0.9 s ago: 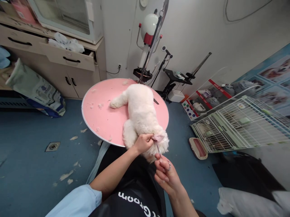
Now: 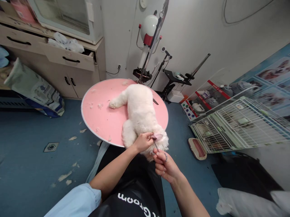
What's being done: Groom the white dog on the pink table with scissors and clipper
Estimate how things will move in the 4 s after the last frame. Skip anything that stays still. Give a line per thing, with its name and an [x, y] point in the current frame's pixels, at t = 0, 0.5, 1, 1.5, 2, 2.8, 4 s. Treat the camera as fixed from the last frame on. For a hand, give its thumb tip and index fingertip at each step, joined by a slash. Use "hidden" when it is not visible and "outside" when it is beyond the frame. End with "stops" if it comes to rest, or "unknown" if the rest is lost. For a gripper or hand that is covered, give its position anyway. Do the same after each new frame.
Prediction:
metal scissor-style forceps: [159, 152] [157, 155] [159, 157] [160, 153] [159, 151] [162, 161] [146, 161]
fluffy white dog: [142, 117] [143, 117] [142, 117] [142, 115] [142, 116] [147, 113] [147, 113]
left hand: [152, 139]/[155, 137] [153, 141]/[156, 141] [153, 139]/[156, 139] [153, 138]/[155, 136] [154, 140]/[156, 137] [160, 151]/[159, 150] [43, 71]/[57, 74]
right hand: [155, 153]/[156, 153] [152, 158]/[155, 158] [159, 161]/[157, 162] [160, 148]/[157, 152] [153, 152]/[157, 154] [170, 175]/[160, 168] [144, 171]/[140, 160]

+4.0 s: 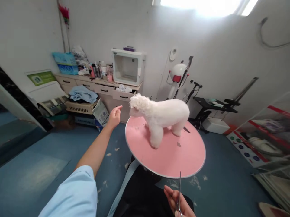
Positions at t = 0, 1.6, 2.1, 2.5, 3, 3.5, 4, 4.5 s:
metal scissor-style forceps: [179, 199] [165, 150] [179, 163] [204, 173] [187, 154] [178, 147] [170, 145] [170, 147]
fluffy white dog: [161, 115] [155, 111] [160, 118] [167, 128] [172, 134] [169, 130] stops
left hand: [120, 108]/[123, 109] [151, 124]/[152, 129] unknown
right hand: [178, 210]/[172, 195] [160, 145]/[164, 141] [174, 159]/[177, 156] [190, 161]/[193, 151] [185, 157]/[184, 160] [172, 147]/[169, 149] [168, 147]/[166, 149] [167, 148]/[166, 153]

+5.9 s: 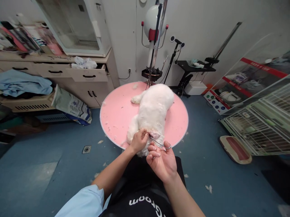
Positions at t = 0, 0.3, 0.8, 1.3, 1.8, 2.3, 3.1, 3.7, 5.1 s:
metal scissor-style forceps: [159, 144] [157, 146] [158, 152] [164, 157] [160, 157] [163, 163] [161, 153] [158, 161] [164, 160]
fluffy white dog: [152, 114] [152, 114] [152, 116] [151, 115] [149, 117] [148, 116] [147, 115] [146, 116] [136, 114]
left hand: [147, 133]/[147, 135] [147, 134]/[147, 135] [149, 138]/[151, 137] [151, 138]/[152, 138] [151, 140]/[152, 140] [150, 138]/[151, 138] [151, 137]/[151, 136] [149, 141]/[149, 141] [147, 138]/[149, 137]
right hand: [163, 141]/[155, 142] [158, 144]/[153, 142] [160, 152]/[155, 150] [168, 156]/[159, 156] [161, 158]/[156, 155] [167, 168]/[159, 163] [162, 152]/[156, 151] [158, 165]/[154, 161] [170, 160]/[159, 161]

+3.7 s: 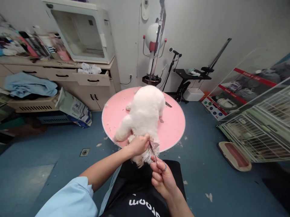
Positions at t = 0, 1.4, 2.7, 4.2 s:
metal scissor-style forceps: [155, 158] [161, 155] [161, 162] [160, 165]
fluffy white dog: [146, 117] [136, 115] [137, 117] [138, 117]
right hand: [155, 161]/[152, 158] [167, 155]/[156, 156] [166, 165]/[156, 163] [166, 168]/[156, 168]

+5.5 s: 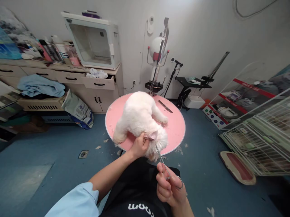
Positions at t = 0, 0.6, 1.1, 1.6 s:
metal scissor-style forceps: [165, 169] [156, 186] [139, 198] [128, 192]
fluffy white dog: [140, 119] [120, 108] stops
left hand: [148, 139]/[147, 139] [146, 166]/[147, 167] [107, 177]/[114, 182] [74, 165]/[79, 164]
right hand: [171, 176]/[162, 172] [168, 205]/[152, 193] outside/[138, 208] [134, 210]/[126, 202]

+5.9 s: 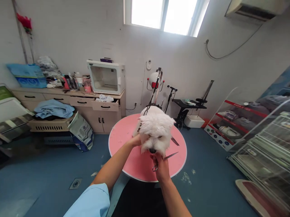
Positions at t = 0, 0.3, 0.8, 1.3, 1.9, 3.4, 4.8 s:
metal scissor-style forceps: [165, 159] [165, 159] [150, 173] [180, 180] hidden [165, 144] [165, 147]
left hand: [150, 137]/[150, 136] [145, 126]/[147, 126] [156, 132]/[154, 131] [165, 146]/[161, 140] [157, 144]/[156, 139] [156, 140]/[157, 138] [157, 141]/[157, 142]
right hand: [156, 151]/[156, 156] [155, 154]/[155, 160] [148, 161]/[150, 162] [169, 165]/[168, 164] unknown

